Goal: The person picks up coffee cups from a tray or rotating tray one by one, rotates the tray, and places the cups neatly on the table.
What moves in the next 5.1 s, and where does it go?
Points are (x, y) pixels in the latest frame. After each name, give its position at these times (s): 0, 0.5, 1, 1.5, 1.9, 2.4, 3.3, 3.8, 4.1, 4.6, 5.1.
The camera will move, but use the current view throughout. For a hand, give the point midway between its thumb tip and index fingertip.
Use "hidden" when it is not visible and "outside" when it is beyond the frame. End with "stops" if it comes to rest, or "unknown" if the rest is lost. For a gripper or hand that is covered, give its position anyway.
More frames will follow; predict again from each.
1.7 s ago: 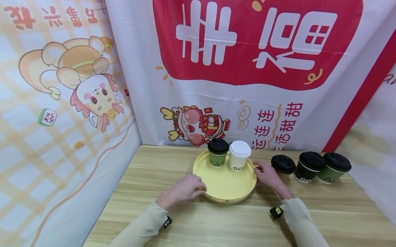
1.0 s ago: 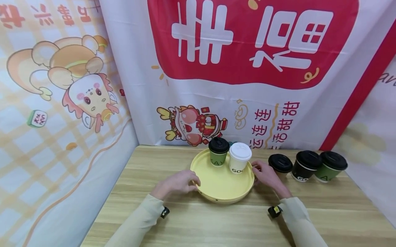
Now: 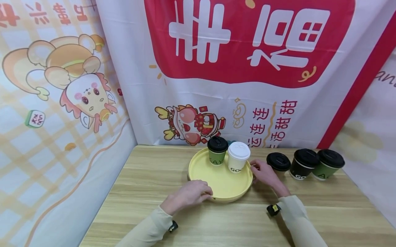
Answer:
left hand: (209, 198) (203, 195) (200, 193) (212, 190) (213, 197) (211, 197) (202, 193) (218, 191) (217, 198) (213, 197) (208, 196)

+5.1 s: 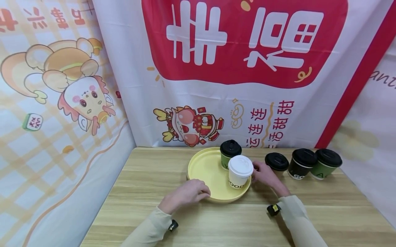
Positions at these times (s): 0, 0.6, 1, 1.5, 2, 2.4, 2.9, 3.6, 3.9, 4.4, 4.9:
left hand: (207, 197) (201, 174) (198, 164) (191, 158) (189, 160) stops
right hand: (246, 169) (246, 169) (247, 170) (246, 169) (246, 169) (246, 169) (246, 169) (248, 164) (251, 160) (246, 153) (236, 162)

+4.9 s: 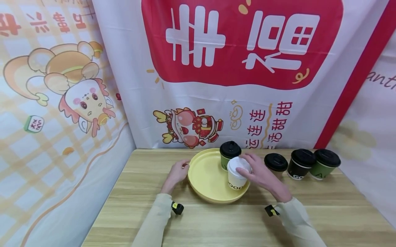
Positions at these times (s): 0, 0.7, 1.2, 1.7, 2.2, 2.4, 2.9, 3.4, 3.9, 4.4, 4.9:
white coffee cup with white lid: (238, 173) (237, 174) (236, 173) (237, 172) (247, 169) (250, 168) (264, 165) (278, 168) (291, 176) (311, 185) (319, 186)
right hand: (235, 162) (231, 167) (231, 167) (233, 165) (247, 162) (252, 161) (268, 158) (284, 159) (296, 166) (313, 175) (321, 177)

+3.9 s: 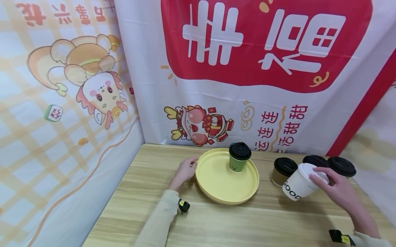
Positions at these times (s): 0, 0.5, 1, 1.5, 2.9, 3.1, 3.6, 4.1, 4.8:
white coffee cup with white lid: (303, 182) (323, 192) (332, 194) (334, 195) (338, 195) stops
right hand: (309, 173) (326, 183) (334, 185) (334, 185) (309, 156) (301, 154) (287, 156) (269, 160) (258, 165)

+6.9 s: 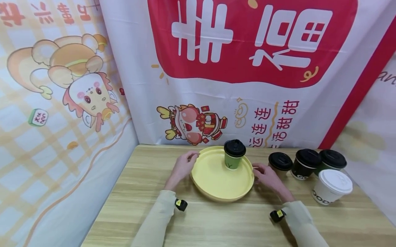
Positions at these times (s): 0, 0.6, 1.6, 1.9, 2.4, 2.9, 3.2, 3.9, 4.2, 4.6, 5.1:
left hand: (195, 155) (201, 170) (202, 192) (201, 191) (198, 186) (207, 193) (209, 196) (206, 195) (202, 192) (205, 190) (218, 198)

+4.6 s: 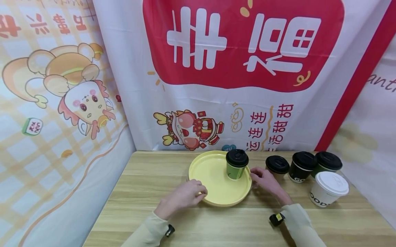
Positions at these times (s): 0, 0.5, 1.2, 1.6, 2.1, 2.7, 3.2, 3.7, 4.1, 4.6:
left hand: (203, 196) (216, 204) (210, 202) (204, 201) (210, 198) (218, 205) (213, 203) (209, 201) (222, 199) (223, 205)

